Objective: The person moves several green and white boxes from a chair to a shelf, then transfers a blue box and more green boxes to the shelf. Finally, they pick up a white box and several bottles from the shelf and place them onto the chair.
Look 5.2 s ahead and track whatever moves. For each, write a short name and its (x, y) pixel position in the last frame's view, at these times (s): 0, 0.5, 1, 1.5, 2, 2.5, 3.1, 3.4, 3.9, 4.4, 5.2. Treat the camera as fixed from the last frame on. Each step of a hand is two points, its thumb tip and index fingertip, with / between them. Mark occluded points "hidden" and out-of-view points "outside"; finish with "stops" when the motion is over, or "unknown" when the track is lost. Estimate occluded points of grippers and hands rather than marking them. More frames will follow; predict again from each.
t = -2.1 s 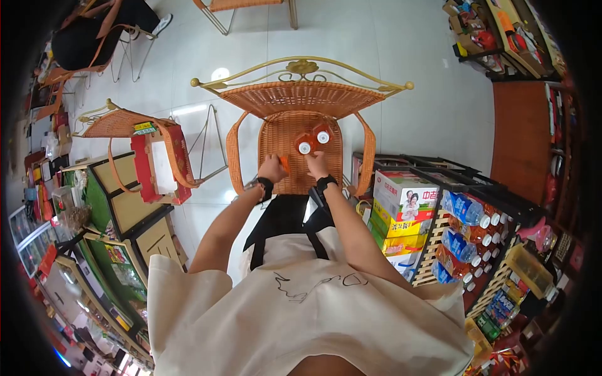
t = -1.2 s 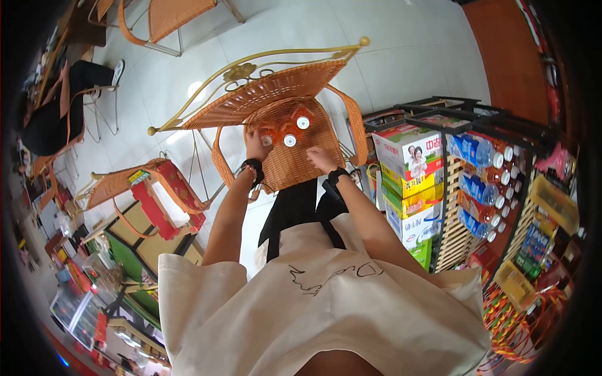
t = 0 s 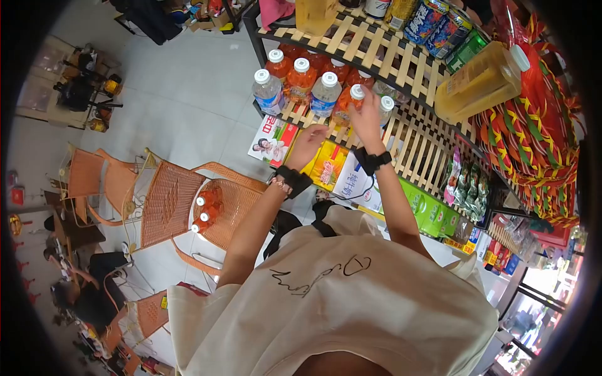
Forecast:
orange drink bottle with white cap: (350, 102) (339, 117) (286, 189) (224, 227) (209, 236) (205, 237) (209, 235) (209, 234) (213, 228) stops
left hand: (324, 134)/(326, 130) (331, 145)/(335, 139) (267, 194)/(270, 188) (209, 233)/(220, 229) (201, 242)/(206, 235) (197, 243)/(199, 236) (200, 239)/(203, 237) (204, 236)/(205, 235) (203, 229)/(208, 230) (207, 230)/(213, 231) (209, 232)/(212, 231)
right hand: (356, 104)/(363, 91) (337, 124)/(343, 111) (278, 196)/(283, 182) (223, 230)/(227, 225) (203, 242)/(204, 233) (200, 241)/(199, 236) (213, 234)/(211, 230) (243, 220)/(245, 217) (263, 218)/(265, 216) stops

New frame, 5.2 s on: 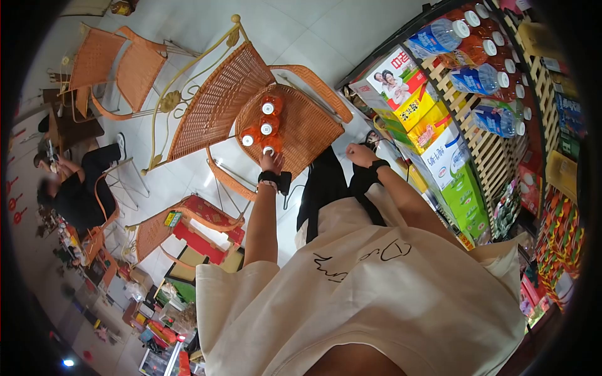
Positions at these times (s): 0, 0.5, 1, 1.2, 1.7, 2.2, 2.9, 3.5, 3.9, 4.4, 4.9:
clear bottle with blue label: (498, 120) (498, 120) (498, 120) (498, 120) (505, 127) (481, 142) (302, 133) (287, 121) stops
left hand: (269, 151)/(270, 150) (304, 159)/(305, 159) (362, 144)/(360, 149) (365, 152)/(365, 152) (348, 171)/(347, 172) (367, 165)/(368, 163) (296, 145)/(305, 142) (279, 128)/(287, 126) (279, 131)/(288, 130) (284, 127)/(289, 126) (286, 122)/(290, 125)
right hand: (349, 155)/(349, 153) (391, 153)/(390, 150) (437, 150)/(448, 137) (427, 158)/(437, 144) (530, 138)/(537, 138) (491, 151)/(499, 147) (295, 143)/(296, 127) (281, 127)/(279, 115) (282, 129)/(281, 116) (305, 125)/(307, 111) (361, 148)/(364, 142)

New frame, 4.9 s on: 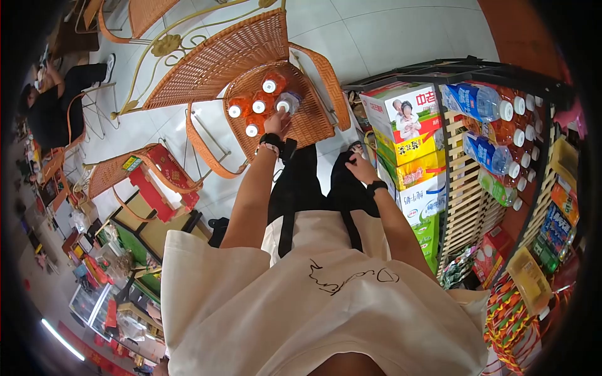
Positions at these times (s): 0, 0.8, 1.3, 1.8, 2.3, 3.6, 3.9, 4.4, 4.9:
clear bottle with blue label: (488, 154) (488, 154) (488, 154) (475, 173) (350, 181) (276, 128) stops
left hand: (283, 108)/(285, 112) (290, 130)/(291, 130) (465, 174)/(466, 168) (489, 197)/(489, 188) (352, 202)/(355, 195) (263, 130)/(271, 128) (263, 135)/(268, 136) (274, 151)/(276, 154) (472, 149)/(469, 136)
right hand: (347, 164)/(352, 159) (391, 184)/(392, 180) (507, 199)/(515, 196) (488, 203)/(499, 201) (358, 211)/(363, 197) (269, 136)/(265, 127) (281, 139)/(277, 130) (367, 158)/(367, 154) (470, 197)/(472, 190)

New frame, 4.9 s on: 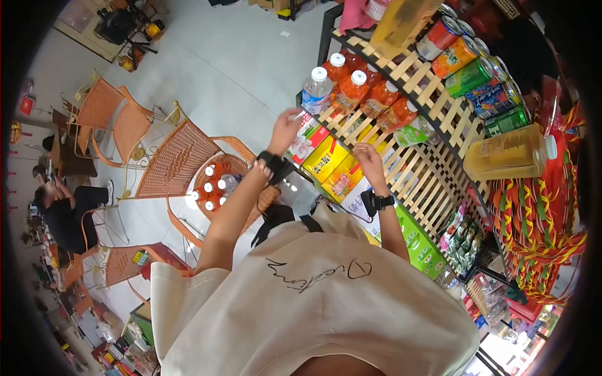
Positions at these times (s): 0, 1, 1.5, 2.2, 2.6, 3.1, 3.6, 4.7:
clear bottle with blue label: (316, 91) (275, 184) (216, 232) (199, 208) stops
orange drink bottle with white cap: (349, 92) (349, 92) (349, 92) (349, 92) (349, 92) (349, 92) (349, 92) (342, 116)
left hand: (302, 119)/(300, 113) (277, 189)/(265, 180) (217, 236)/(207, 232) (195, 215)/(196, 209) (195, 211)/(196, 204) (194, 216)/(192, 209) (253, 221)/(254, 219) (353, 120)/(346, 108)
right hand: (358, 153)/(358, 147) (286, 178)/(283, 186) (208, 233)/(215, 234) (194, 222)/(198, 221) (238, 215)/(243, 212) (274, 209)/(276, 209) (324, 177)/(321, 172) (372, 159)/(370, 153)

